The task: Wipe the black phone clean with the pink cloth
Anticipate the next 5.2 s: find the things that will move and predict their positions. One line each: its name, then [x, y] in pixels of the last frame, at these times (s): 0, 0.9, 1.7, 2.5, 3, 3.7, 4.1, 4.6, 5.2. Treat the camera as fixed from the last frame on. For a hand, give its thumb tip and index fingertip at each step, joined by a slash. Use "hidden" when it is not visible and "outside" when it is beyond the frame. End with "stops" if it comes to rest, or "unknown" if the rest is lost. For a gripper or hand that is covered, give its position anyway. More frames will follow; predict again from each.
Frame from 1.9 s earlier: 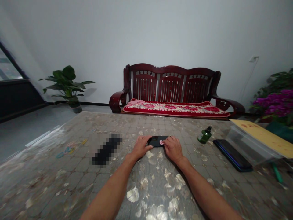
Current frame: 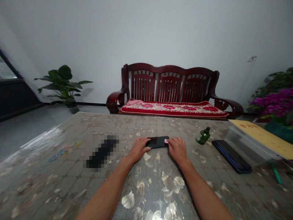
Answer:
small pink cloth: [166, 141] [166, 141] [166, 137] [167, 136] [171, 136] [164, 140] [161, 140] stops
left hand: [149, 148]/[150, 140] [149, 147]/[151, 140] [151, 142]/[152, 139] [151, 141]/[152, 139] [152, 143]/[152, 140] [151, 149]/[152, 139] stops
right hand: [169, 143]/[166, 143] [169, 143]/[166, 143] [169, 139]/[166, 138] [169, 138]/[167, 138] [174, 138]/[171, 137] [167, 141]/[165, 141] [165, 140]/[162, 140] stops

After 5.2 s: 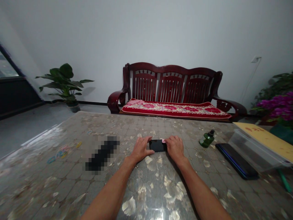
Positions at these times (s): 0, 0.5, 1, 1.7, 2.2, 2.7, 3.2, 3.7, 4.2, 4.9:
small pink cloth: [164, 141] [165, 141] [159, 145] [170, 135] [172, 136] [171, 137] [173, 132] [166, 133] [163, 131] [162, 134]
left hand: [152, 152]/[152, 138] [152, 152]/[152, 139] [152, 152]/[151, 140] [157, 156]/[154, 143] [157, 155]/[158, 152] [163, 158]/[164, 156] [160, 157]/[162, 154] [157, 154]/[159, 153] [154, 153]/[157, 153] [151, 157]/[157, 155]
right hand: [166, 142]/[163, 142] [168, 142]/[164, 142] [162, 145]/[159, 145] [172, 137]/[169, 136] [173, 137]/[171, 137] [173, 138]/[170, 137] [172, 132]/[171, 133] [165, 132]/[165, 134] [162, 131]/[162, 132] [162, 133]/[162, 134]

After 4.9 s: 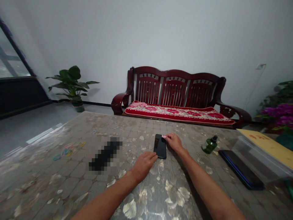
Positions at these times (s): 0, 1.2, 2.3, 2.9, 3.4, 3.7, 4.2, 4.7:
small pink cloth: [164, 137] [164, 145] [162, 145] [160, 142] [157, 141] [159, 137] [156, 136] [156, 134]
right hand: [164, 136]/[164, 138] [167, 145]/[164, 147] [165, 146]/[162, 148] [163, 142]/[160, 143] [161, 141]/[158, 141] [161, 138]/[159, 139] [159, 136]/[157, 137] [158, 135]/[156, 136]

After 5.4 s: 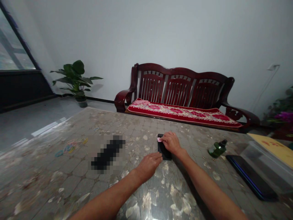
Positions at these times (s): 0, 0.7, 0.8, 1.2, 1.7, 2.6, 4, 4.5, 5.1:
small pink cloth: [160, 139] [162, 144] [162, 146] [162, 147] [163, 144] [173, 143] [176, 143] [168, 144] [164, 149]
left hand: [158, 161]/[163, 161] [157, 161]/[164, 160] [157, 161]/[164, 160] [155, 162]/[163, 160] [155, 162]/[163, 160] [153, 163]/[163, 158] [146, 152]/[153, 141] [146, 151]/[154, 141] [147, 153]/[156, 144]
right hand: [162, 140]/[159, 141] [165, 144]/[162, 146] [165, 145]/[162, 146] [165, 145]/[162, 147] [166, 145]/[163, 147] [173, 143]/[171, 143] [176, 143]/[174, 141] [170, 145]/[167, 145] [168, 148]/[164, 149]

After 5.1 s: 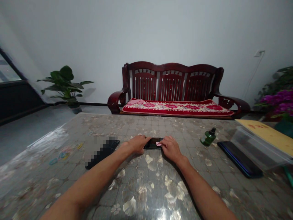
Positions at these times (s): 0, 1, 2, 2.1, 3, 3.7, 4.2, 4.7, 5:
black smartphone: [155, 143] [156, 142] [154, 137] [151, 136] [150, 135] [151, 133] [150, 132] [152, 135] [154, 138]
small pink cloth: [158, 144] [167, 135] [170, 128] [171, 125] [170, 125] [161, 132] [155, 136] [163, 135] [166, 134]
left hand: [142, 150]/[150, 140] [146, 144]/[148, 140] [146, 148]/[150, 136] [146, 148]/[149, 134] [154, 144]/[157, 137] [147, 127]/[156, 127] [147, 127]/[155, 127] [146, 131]/[159, 133] [147, 132]/[160, 136]
right hand: [162, 143]/[159, 144] [166, 135]/[165, 135] [171, 129]/[169, 128] [171, 128]/[169, 126] [172, 127]/[169, 126] [165, 135]/[160, 132] [160, 140]/[153, 136] [166, 137]/[162, 135] [167, 135]/[164, 133]

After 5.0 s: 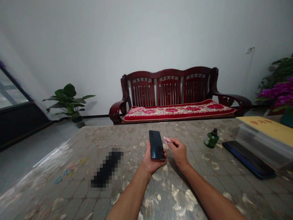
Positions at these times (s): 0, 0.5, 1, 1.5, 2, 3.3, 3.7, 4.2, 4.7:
black smartphone: [157, 145] [155, 147] [152, 146] [156, 147] [154, 146] [155, 146] [154, 145] [159, 148] [160, 151]
small pink cloth: [167, 140] [168, 143] [169, 143] [169, 141] [165, 145] [158, 151] [166, 143] [171, 140] [170, 140]
right hand: [169, 141]/[166, 140] [168, 143]/[166, 141] [169, 144]/[168, 142] [170, 143]/[168, 141] [167, 146]/[165, 145] [162, 153]/[156, 151] [168, 145]/[165, 143] [171, 141]/[169, 140] [171, 141]/[169, 140]

